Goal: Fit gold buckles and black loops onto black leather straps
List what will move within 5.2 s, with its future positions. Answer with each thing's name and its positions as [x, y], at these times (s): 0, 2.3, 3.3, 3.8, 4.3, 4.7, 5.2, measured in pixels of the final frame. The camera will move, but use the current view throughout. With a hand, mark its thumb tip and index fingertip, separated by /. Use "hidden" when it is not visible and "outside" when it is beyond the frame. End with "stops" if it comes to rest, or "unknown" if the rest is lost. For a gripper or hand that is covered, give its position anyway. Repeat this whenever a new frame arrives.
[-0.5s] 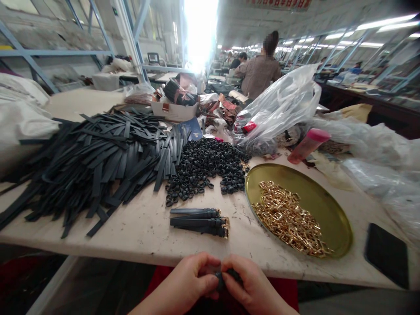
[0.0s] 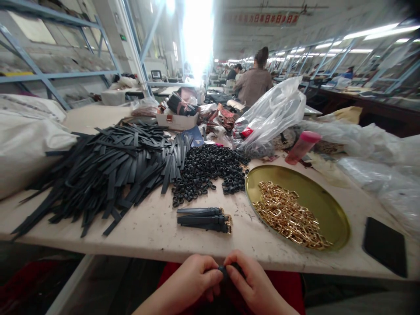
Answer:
black leather strap with buckle: [223, 272] [192, 234] stops
black leather strap: hidden [196, 246] [216, 220] [219, 237] [222, 243] stops
small black loop: hidden hidden [228, 208] [226, 229] [227, 238] [222, 242] hidden
left hand: [220, 276]/[222, 288] [204, 235]/[200, 246] [217, 224]/[220, 232] [219, 239]/[222, 251] [221, 245]/[223, 260] [221, 248]/[223, 260] unknown

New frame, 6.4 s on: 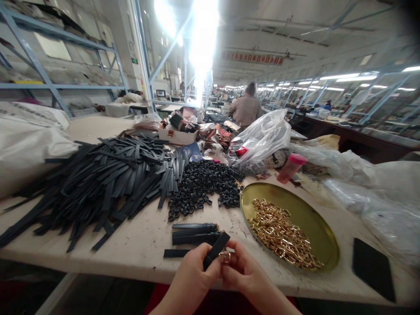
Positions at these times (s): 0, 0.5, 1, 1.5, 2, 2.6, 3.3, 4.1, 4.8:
black leather strap: [215, 251] [215, 258] [222, 256] [224, 267] [227, 277] [221, 249] [216, 233] [220, 271] [223, 258]
gold buckle: [225, 256] [220, 251] [219, 261] [218, 271] [217, 279] [214, 247] hidden hidden [219, 260]
small black loop: hidden hidden hidden hidden hidden hidden [226, 230] [225, 266] [221, 261]
left hand: [218, 255]/[219, 264] [217, 262]/[220, 275] [223, 260]/[220, 271] [223, 272]/[221, 285] [225, 281]/[218, 291] [220, 255]/[219, 246] [219, 232]/[220, 243] [221, 275]/[225, 289] [218, 262]/[220, 256]
right hand: [220, 270]/[216, 246] [224, 249]/[223, 248] [224, 253]/[219, 260] [227, 264]/[223, 272] [224, 279]/[222, 284] [225, 239]/[222, 250] [229, 223]/[227, 234] [228, 258]/[220, 259] [227, 254]/[220, 258]

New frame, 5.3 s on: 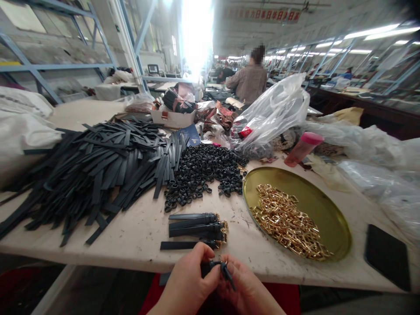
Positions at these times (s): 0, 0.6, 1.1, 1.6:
black leather strap: [218, 267] [217, 285] outside [223, 301]
small black loop: [212, 265] [214, 285] hidden hidden
gold buckle: [224, 261] [240, 275] hidden hidden
small black loop: [222, 267] [221, 281] hidden hidden
left hand: [217, 266]/[213, 265] [221, 296]/[217, 284] outside/[225, 314] [215, 313]/[223, 292]
right hand: [225, 263]/[218, 268] [226, 269]/[229, 264] outside [226, 305]/[222, 305]

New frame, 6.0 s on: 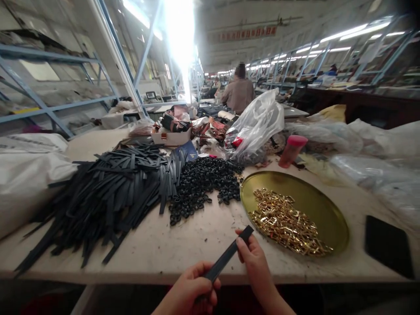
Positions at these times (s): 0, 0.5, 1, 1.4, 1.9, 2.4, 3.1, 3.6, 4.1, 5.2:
black leather strap: [223, 261] [247, 301] [204, 282] [208, 253] [206, 246] [203, 247] [215, 250] [217, 255] [225, 248] [217, 251]
small black loop: hidden hidden hidden hidden hidden hidden [223, 233] [220, 248] hidden hidden
left hand: [213, 289]/[217, 274] [208, 286]/[204, 285] [205, 252]/[217, 257] [209, 238]/[219, 247] [209, 241]/[215, 235] [207, 238]/[211, 233] [214, 253]/[220, 258] [215, 257]/[218, 272] [221, 251]/[221, 243] [219, 256]/[221, 265]
right hand: [237, 237]/[235, 232] [259, 301]/[261, 307] unknown

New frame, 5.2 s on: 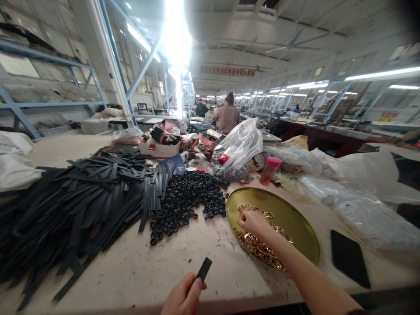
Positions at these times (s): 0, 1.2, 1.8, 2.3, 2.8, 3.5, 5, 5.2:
black leather strap: [203, 272] [202, 280] [207, 285] [206, 286] [205, 284] [191, 257] [197, 289] [197, 291]
gold buckle: hidden [208, 268] [198, 291] [198, 294] [198, 289] hidden [201, 283] [205, 280]
left hand: [205, 278]/[206, 289] [201, 285]/[203, 300] [202, 295]/[201, 309] [208, 296]/[200, 308] [206, 292]/[195, 305] [192, 257]/[192, 268] [198, 288]/[193, 291] [202, 290]/[197, 292]
right hand: [237, 220]/[238, 220] [208, 269]/[207, 267] [205, 284]/[202, 289] [206, 281]/[204, 292] [201, 285]/[206, 292] [208, 220]/[203, 222] [201, 280]/[198, 289] [203, 282]/[206, 295]

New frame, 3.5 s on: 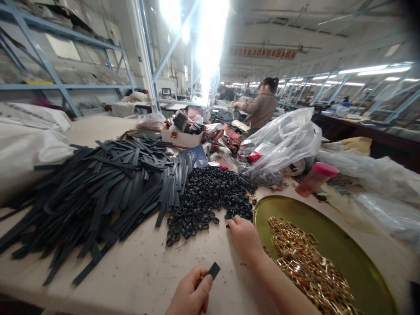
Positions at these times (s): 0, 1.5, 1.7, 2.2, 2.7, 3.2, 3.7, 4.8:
black leather strap: [211, 274] outside outside outside outside outside outside [201, 284]
small black loop: hidden outside outside outside hidden hidden hidden [209, 283]
small black loop: hidden outside outside outside hidden hidden hidden [219, 281]
left hand: [214, 275]/[212, 286] outside outside outside outside outside outside [156, 207]/[154, 205]
right hand: [232, 228]/[227, 230] outside outside outside outside outside outside [226, 277]/[226, 272]

